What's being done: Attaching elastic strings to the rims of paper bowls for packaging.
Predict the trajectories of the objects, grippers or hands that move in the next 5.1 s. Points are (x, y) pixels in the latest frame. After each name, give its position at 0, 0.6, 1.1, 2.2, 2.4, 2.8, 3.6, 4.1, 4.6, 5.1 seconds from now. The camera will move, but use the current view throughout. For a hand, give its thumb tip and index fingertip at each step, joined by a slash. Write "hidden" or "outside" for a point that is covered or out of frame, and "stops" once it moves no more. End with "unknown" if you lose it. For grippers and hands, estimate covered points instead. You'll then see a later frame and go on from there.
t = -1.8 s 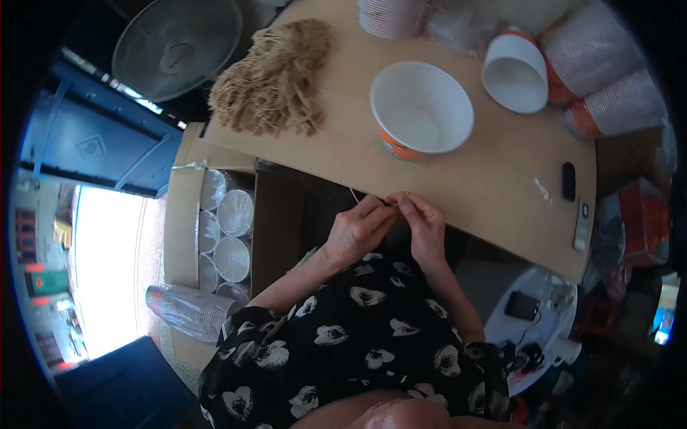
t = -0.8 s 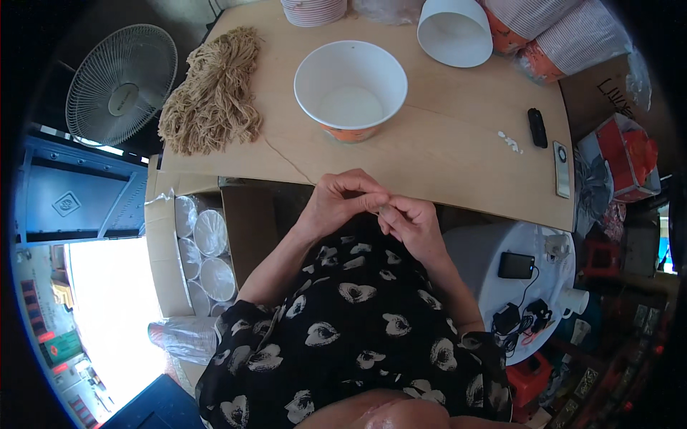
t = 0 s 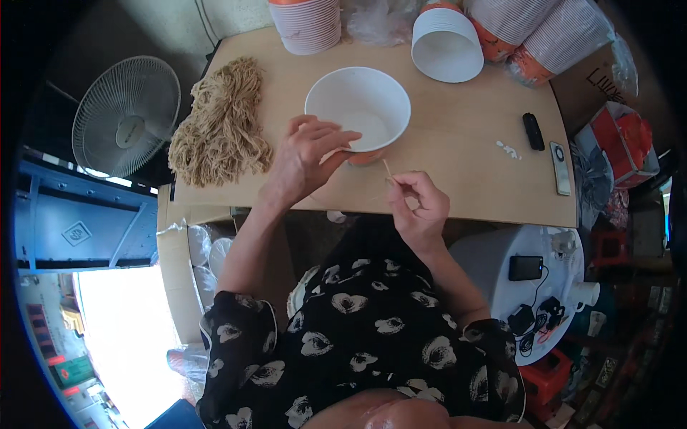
orange and white paper bowl: (359, 113) (358, 99) (365, 103) (376, 111) (375, 110) (337, 102) stops
tan string: (390, 177) (370, 171) (390, 149) (397, 155) (396, 148) (393, 172) (410, 121) (424, 111) (445, 112) (450, 115)
left hand: (348, 156)/(358, 134) (365, 134)/(376, 114) (374, 143)/(386, 124) (392, 160)/(397, 141) (393, 152)/(399, 138) (396, 135)/(395, 133) (385, 136)/(406, 109) (430, 103)/(436, 116) (434, 108)/(433, 119) (442, 114)/(436, 130)
right hand: (391, 183)/(395, 181) (381, 144)/(385, 145) (389, 157)/(395, 158) (397, 160)/(398, 162) (399, 158)/(400, 160) (416, 150)/(418, 145) (438, 118)/(434, 118) (438, 99)/(429, 99) (457, 122)/(456, 90) (459, 118)/(452, 98)

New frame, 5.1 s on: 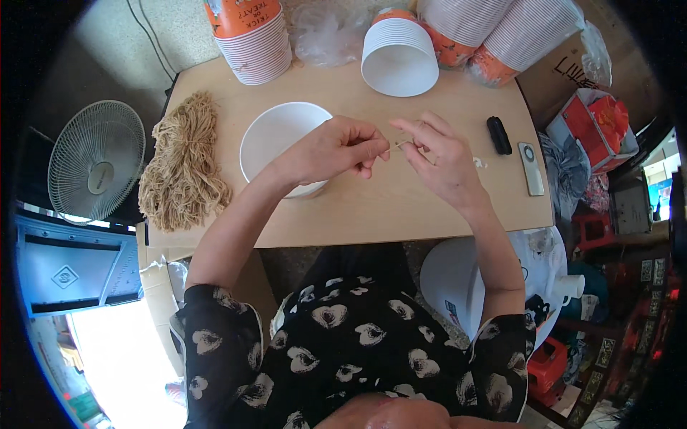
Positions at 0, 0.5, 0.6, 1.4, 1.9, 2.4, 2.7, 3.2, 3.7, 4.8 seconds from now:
tan string: (397, 144) (380, 143) (386, 142) (378, 137) (376, 142) (374, 146) (377, 150) (382, 152) (371, 159) (376, 160)
left hand: (387, 145)/(384, 162) (376, 137)/(385, 149) (375, 143)/(385, 151) (367, 143)/(372, 135) (366, 146)/(368, 146) (366, 156)/(370, 150) (366, 157)/(370, 152) (368, 158)/(368, 161) (367, 164)/(368, 162) (366, 165)/(366, 160)
right hand: (409, 144)/(398, 124) (407, 139)/(402, 129) (407, 138)/(404, 128) (385, 143)/(381, 137) (378, 147)/(376, 150) (384, 138)/(376, 152) (389, 139)/(379, 156) (396, 139)/(383, 148) (376, 156)/(373, 151) (381, 156)/(377, 159)

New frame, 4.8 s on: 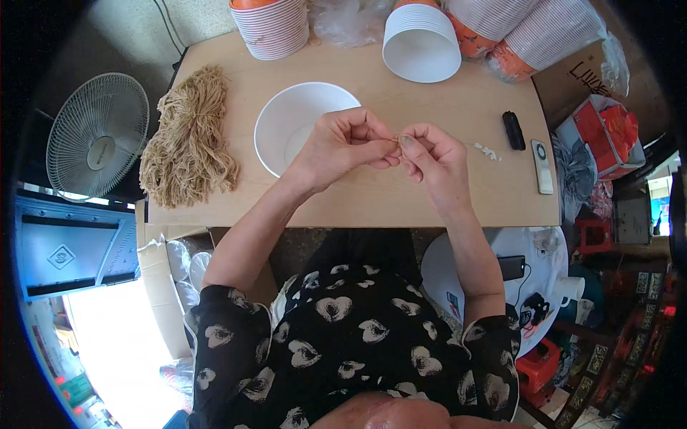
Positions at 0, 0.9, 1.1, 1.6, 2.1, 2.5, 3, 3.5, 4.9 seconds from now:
orange and white paper bowl: (301, 127) (301, 127) (301, 127) (301, 127) (297, 135) (316, 109) (323, 114) (323, 114) (323, 121)
tan string: (398, 140) (405, 141) (413, 143) (395, 184) (390, 246) (330, 195) (338, 200) (335, 197) (293, 145)
left hand: (388, 145)/(388, 140) (390, 148)/(399, 135) (400, 154)/(403, 148) (345, 179)/(346, 172) (275, 99)/(288, 84) (353, 135)/(361, 142) (320, 201)/(323, 185) (308, 198)/(306, 189) (313, 166)/(314, 163)
right hand: (404, 137)/(398, 140) (422, 129)/(416, 135) (419, 134)/(416, 139) (482, 210)/(475, 213) (427, 272)/(427, 268) (346, 234)/(345, 238) (348, 200)/(346, 203) (370, 203)/(370, 208) (349, 159)/(351, 151)

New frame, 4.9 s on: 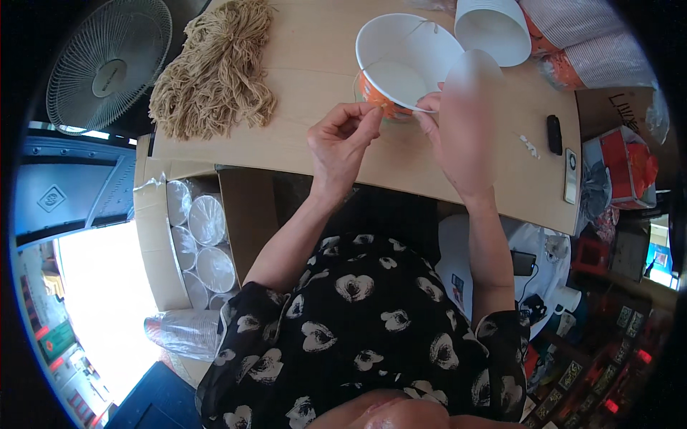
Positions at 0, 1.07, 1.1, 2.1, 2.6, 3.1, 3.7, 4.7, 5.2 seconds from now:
orange and white paper bowl: (407, 68) (417, 64) (419, 63) (423, 62) (424, 65) (429, 68) stops
tan string: (359, 86) (359, 81) (360, 80) (366, 74) (357, 73) (405, 87) (422, 67) (423, 69) (410, 67)
left hand: (378, 113)/(377, 111) (385, 105)/(384, 103) (384, 105)/(383, 102) (388, 111)/(386, 105) (334, 86)/(337, 76) (414, 55)/(414, 48) (407, 60)/(412, 52) (399, 72)/(406, 73) (401, 72)/(404, 62)
right hand: (420, 116)/(426, 108) (411, 94)/(404, 87) (407, 96)/(399, 89) (410, 90)/(402, 91) (427, 91)/(426, 91) (421, 89)/(420, 87) (443, 68)/(436, 72) (448, 54)/(435, 58) (421, 56)/(415, 66)

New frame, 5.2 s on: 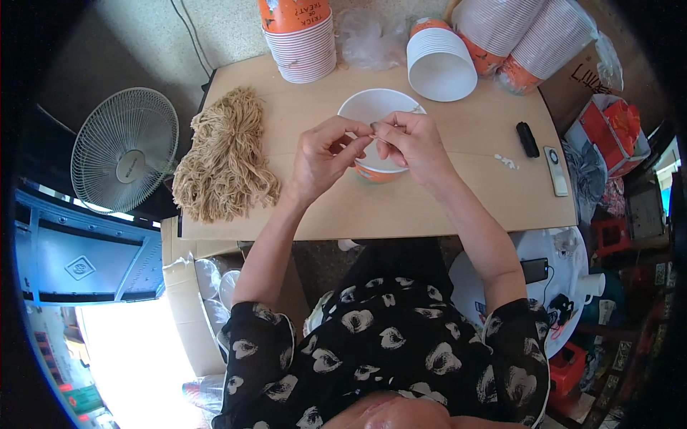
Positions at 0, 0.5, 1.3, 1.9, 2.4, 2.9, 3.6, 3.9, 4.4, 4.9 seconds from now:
tan string: (372, 135) (375, 138) (375, 138) (378, 141) (384, 144) (377, 145) (381, 156) (383, 155) (385, 150) (381, 148)
left hand: (367, 141)/(367, 133) (359, 137)/(360, 137) (366, 137)/(367, 135) (371, 146)/(373, 142) (372, 146)/(374, 144) (371, 145)/(374, 143) (372, 157)/(370, 153) (371, 155)/(370, 151) (372, 153)/(370, 149) (374, 154)/(376, 146)
right hand: (378, 124)/(376, 133) (390, 128)/(393, 120) (381, 147)/(384, 141) (383, 143)/(382, 147) (393, 136)/(386, 135) (384, 147)/(379, 139) (386, 156)/(383, 150) (392, 145)/(388, 140) (391, 144)/(387, 144) (387, 141)/(384, 140)

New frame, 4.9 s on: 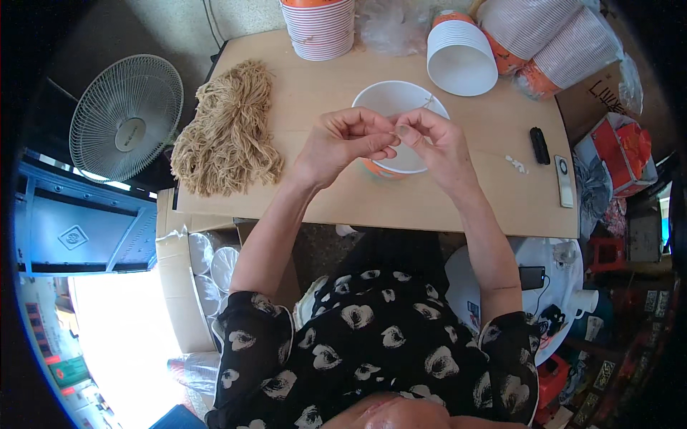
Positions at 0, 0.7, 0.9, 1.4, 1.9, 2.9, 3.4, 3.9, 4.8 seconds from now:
orange and white paper bowl: (399, 122) (399, 122) (399, 122) (398, 152) (395, 145) outside outside outside outside
tan string: (394, 134) (398, 139) (403, 143) (403, 117) (445, 171) hidden hidden hidden hidden
orange and white paper bowl: (462, 70) (462, 70) (462, 70) (462, 70) (462, 70) (462, 70) (462, 70) (453, 73) (431, 116)
left hand: (386, 139)/(388, 131) (392, 139)/(391, 137) (363, 145)/(362, 142) (374, 110)/(377, 110) (330, 112)/(340, 103) outside outside (419, 58)/(410, 47) (405, 100)/(399, 94)
right hand: (401, 127)/(397, 126) (406, 140)/(407, 139) (434, 138)/(433, 137) (447, 129)/(443, 120) (424, 112)/(423, 111) outside (497, 51)/(500, 42) (483, 84)/(491, 91) (440, 159)/(465, 111)

